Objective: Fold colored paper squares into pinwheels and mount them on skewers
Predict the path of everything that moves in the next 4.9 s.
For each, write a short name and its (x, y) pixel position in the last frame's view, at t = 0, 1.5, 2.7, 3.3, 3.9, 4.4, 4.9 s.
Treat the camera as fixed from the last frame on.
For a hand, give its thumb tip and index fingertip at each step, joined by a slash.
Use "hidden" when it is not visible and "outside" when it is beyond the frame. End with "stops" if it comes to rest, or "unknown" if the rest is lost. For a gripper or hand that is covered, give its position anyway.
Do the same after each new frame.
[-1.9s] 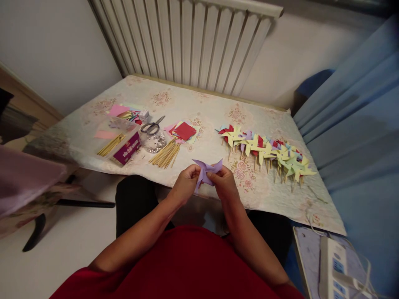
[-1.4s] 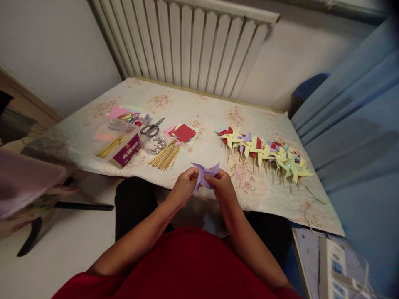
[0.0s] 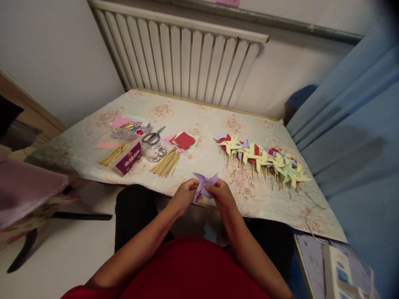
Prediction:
left hand: (202, 191)/(203, 188) (201, 196)/(201, 190) (201, 197)/(200, 192) (202, 198)/(200, 193) stops

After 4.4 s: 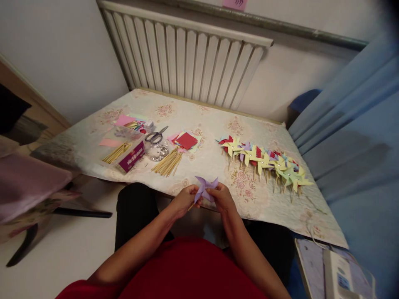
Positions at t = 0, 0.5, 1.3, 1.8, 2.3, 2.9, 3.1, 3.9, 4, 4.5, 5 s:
purple paper pinwheel on a skewer: (205, 186) (205, 186) (202, 176) (200, 176) (207, 178) (205, 177) (202, 176) stops
left hand: (203, 197)/(201, 194) (202, 199)/(200, 195) (200, 193)/(196, 195) (200, 197)/(195, 194) (201, 197)/(197, 197) (198, 191)/(195, 191) stops
right hand: (207, 190)/(208, 186) (208, 189)/(209, 186) (219, 181)/(217, 183) (206, 191)/(207, 193) (199, 195)/(199, 197) (201, 192)/(201, 195) (200, 197)/(201, 193) (197, 198)/(199, 196) stops

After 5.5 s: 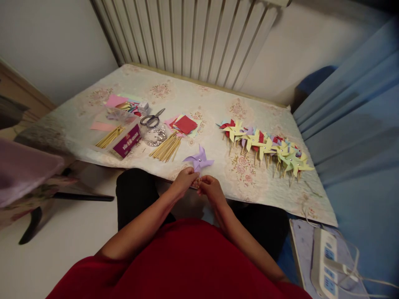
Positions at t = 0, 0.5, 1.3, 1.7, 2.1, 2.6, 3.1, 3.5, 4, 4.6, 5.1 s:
left hand: (200, 174)/(194, 177) (195, 168)/(191, 171) (197, 168)/(191, 173) (198, 169)/(192, 174) (199, 172)/(194, 174) (201, 172)/(193, 174) (200, 173)/(193, 176) (200, 176)/(196, 179) (202, 176)/(198, 176) (196, 167)/(194, 163) (201, 170)/(200, 170)

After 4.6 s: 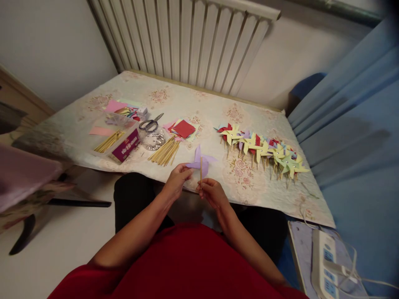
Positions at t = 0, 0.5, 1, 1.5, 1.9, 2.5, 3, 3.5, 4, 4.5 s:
left hand: (194, 170)/(192, 167) (200, 174)/(198, 173) (202, 178)/(197, 180) (200, 177)/(197, 178) (202, 178)/(198, 179) stops
right hand: (200, 184)/(199, 184) (199, 184)/(199, 184) (199, 184)/(199, 184) (206, 178)/(206, 178) (209, 171)/(211, 169) (208, 172)/(213, 172) stops

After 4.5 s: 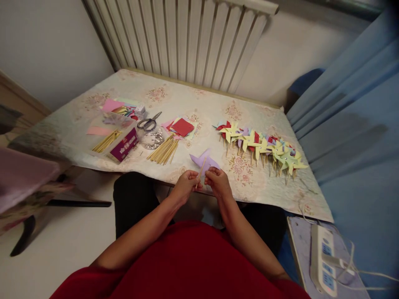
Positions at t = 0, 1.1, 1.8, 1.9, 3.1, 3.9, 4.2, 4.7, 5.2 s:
purple paper pinwheel on a skewer: (204, 162) (205, 162) (208, 163) (208, 163) (198, 168) (197, 169) (197, 169) (194, 167) (199, 157)
left hand: (202, 179)/(198, 176) (203, 179)/(198, 176) (201, 181)/(198, 177) (201, 181)/(198, 178) (199, 168)/(196, 170) (196, 169)/(196, 167) (196, 169)/(195, 168) (195, 166)/(192, 165) (199, 171)/(195, 170)
right hand: (205, 172)/(209, 171) (201, 179)/(201, 180) (199, 179)/(199, 180) (198, 179)/(199, 180) (201, 184)/(201, 186) (200, 185)/(201, 187) (200, 185)/(200, 187) (199, 186)/(199, 188) (202, 179)/(202, 181)

